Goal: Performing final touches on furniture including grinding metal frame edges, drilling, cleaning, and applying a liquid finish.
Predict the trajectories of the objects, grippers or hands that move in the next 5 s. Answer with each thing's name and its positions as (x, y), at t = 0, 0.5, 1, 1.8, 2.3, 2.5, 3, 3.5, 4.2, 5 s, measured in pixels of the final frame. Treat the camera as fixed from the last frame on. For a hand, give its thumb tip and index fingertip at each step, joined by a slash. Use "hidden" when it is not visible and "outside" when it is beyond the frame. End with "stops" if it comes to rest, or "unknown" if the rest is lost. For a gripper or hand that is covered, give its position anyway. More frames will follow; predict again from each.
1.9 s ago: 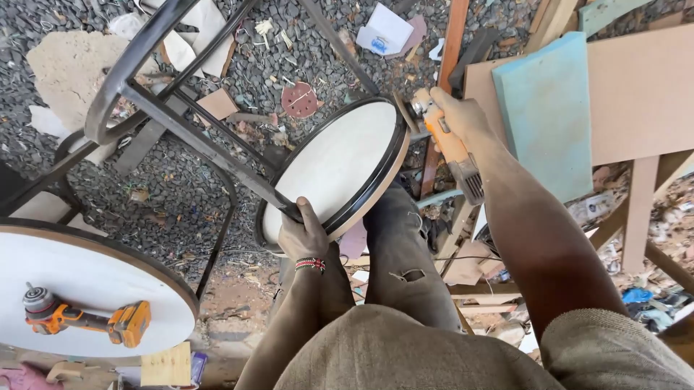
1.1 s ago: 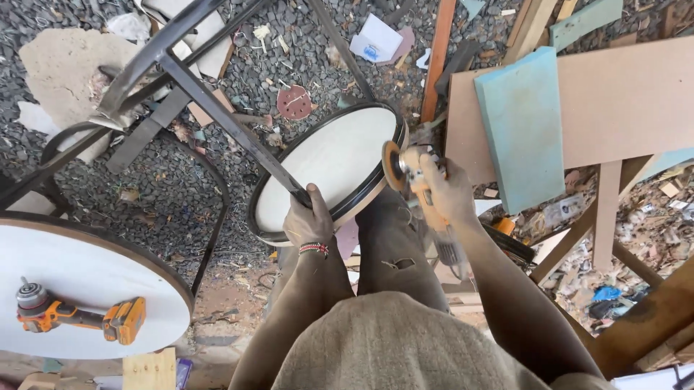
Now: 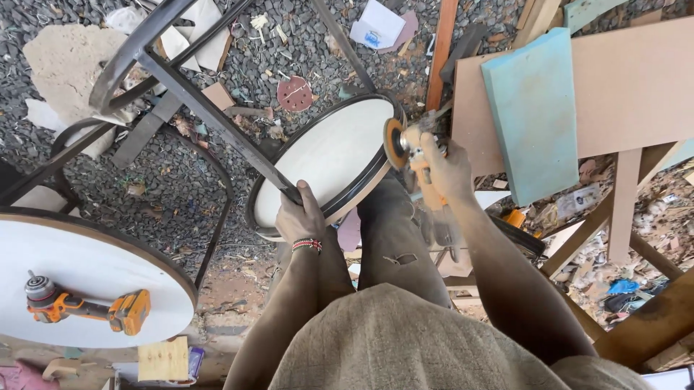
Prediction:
orange angle grinder: (427, 180) (417, 201) (429, 92) (406, 93) stops
small round white table with black metal frame: (324, 165) (322, 165) (306, 175) (297, 176) stops
right hand: (416, 133)/(422, 159) (407, 160)/(418, 172) (390, 86)/(431, 87) (379, 99)/(416, 95) (387, 101)/(419, 91) (389, 98)/(422, 89) (386, 98)/(422, 85) (386, 97)/(422, 88) (377, 96)/(420, 84) (379, 98)/(421, 93)

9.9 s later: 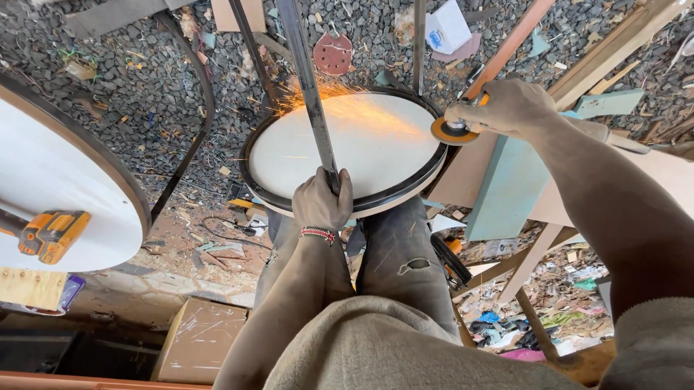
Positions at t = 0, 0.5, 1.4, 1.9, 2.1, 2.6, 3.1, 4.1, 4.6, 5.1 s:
orange angle grinder: (477, 115) (473, 116) (468, 116) (475, 113) (468, 118) (512, 124) (494, 142) (491, 154) (508, 178) (494, 211)
small round white table with black metal frame: (343, 148) (343, 149) (343, 149) (343, 149) (344, 148) (343, 152) (336, 153) (341, 149) (339, 162) (355, 106)
left hand: (344, 173)/(332, 188) (344, 174)/(332, 189) (344, 177)/(332, 191) (346, 176)/(333, 191) (347, 175)/(335, 188) (363, 171)/(347, 181) (299, 215)/(290, 187) (289, 196)/(279, 176) (343, 70)/(293, 25) unknown
right hand: (455, 115)/(487, 119) (447, 114)/(482, 123) (442, 112)/(474, 120) (447, 112)/(484, 118) (441, 115)/(475, 107) (470, 76)/(514, 100) (461, 91)/(490, 118) (465, 126)/(498, 118) (495, 150)/(507, 147) (489, 187)/(490, 187)

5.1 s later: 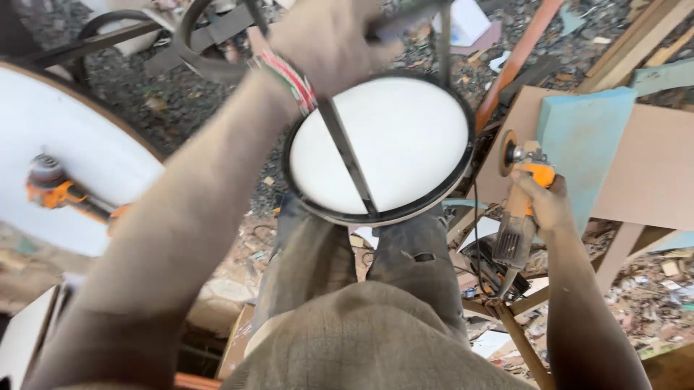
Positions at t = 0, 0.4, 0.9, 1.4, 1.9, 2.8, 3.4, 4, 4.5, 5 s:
orange angle grinder: (525, 197) (491, 194) (415, 102) (388, 78) (397, 28) (397, 22) stops
small round white table with black metal frame: (352, 94) (363, 64) (328, 54) (317, 37) (346, 32) (347, 30) (343, 29) stops
right hand: (515, 172)/(519, 174) (479, 165)/(510, 167) (398, 125)/(424, 97) (375, 90)/(398, 77) (385, 31)/(404, 24) (383, 21)/(406, 15) (382, 19)/(406, 15) (381, 17)/(404, 14) (382, 17)/(404, 16) (381, 17)/(403, 20)

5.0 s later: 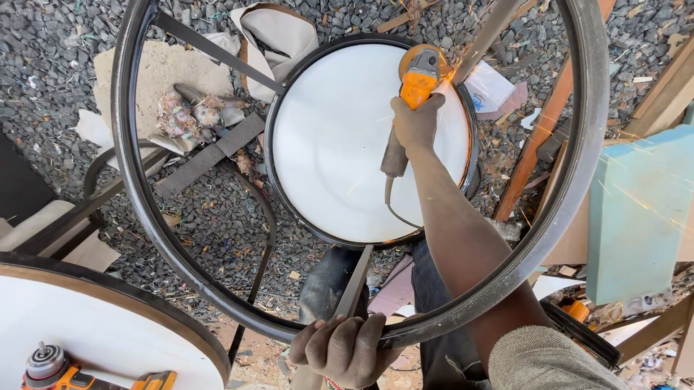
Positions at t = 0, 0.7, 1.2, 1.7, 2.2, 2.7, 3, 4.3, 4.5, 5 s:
left hand: (405, 337)/(380, 317) (410, 337)/(382, 318) (408, 338)/(382, 318) (409, 336)/(384, 319) (413, 337)/(385, 320) (408, 338)/(386, 319) (412, 339)/(386, 318) (411, 341)/(387, 319) (419, 330)/(387, 319) (411, 340)/(387, 318)

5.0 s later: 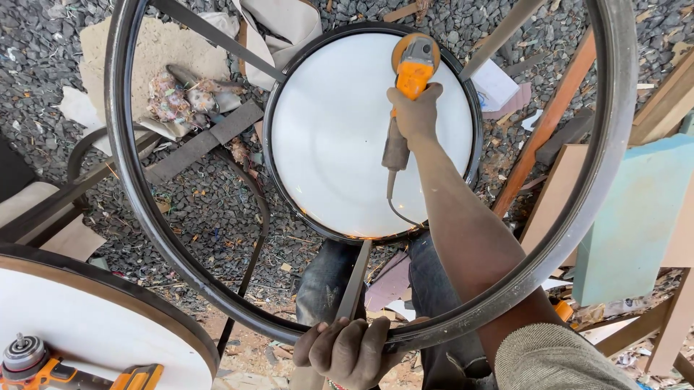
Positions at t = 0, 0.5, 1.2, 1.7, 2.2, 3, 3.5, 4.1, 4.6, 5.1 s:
orange angle grinder: (409, 93) (402, 87) (416, 82) (416, 78) (415, 76) (413, 72) (423, 72) (410, 73) (417, 71) (416, 71)
small round white table with black metal frame: (371, 133) (376, 124) stops
left hand: (408, 344)/(383, 320) (417, 336)/(391, 316) (418, 341)/(387, 316) (416, 340)/(387, 317) (414, 344)/(386, 318) (426, 339)/(396, 311) (429, 334)/(395, 314) (428, 332)/(393, 314) stops
right hand: (392, 91)/(418, 89) (386, 88)/(411, 87) (402, 73)/(422, 80) (402, 67)/(421, 73) (404, 63)/(422, 71) (403, 61)/(421, 65) (411, 61)/(428, 66) (397, 61)/(416, 66) (405, 57)/(424, 60) (402, 58)/(421, 61)

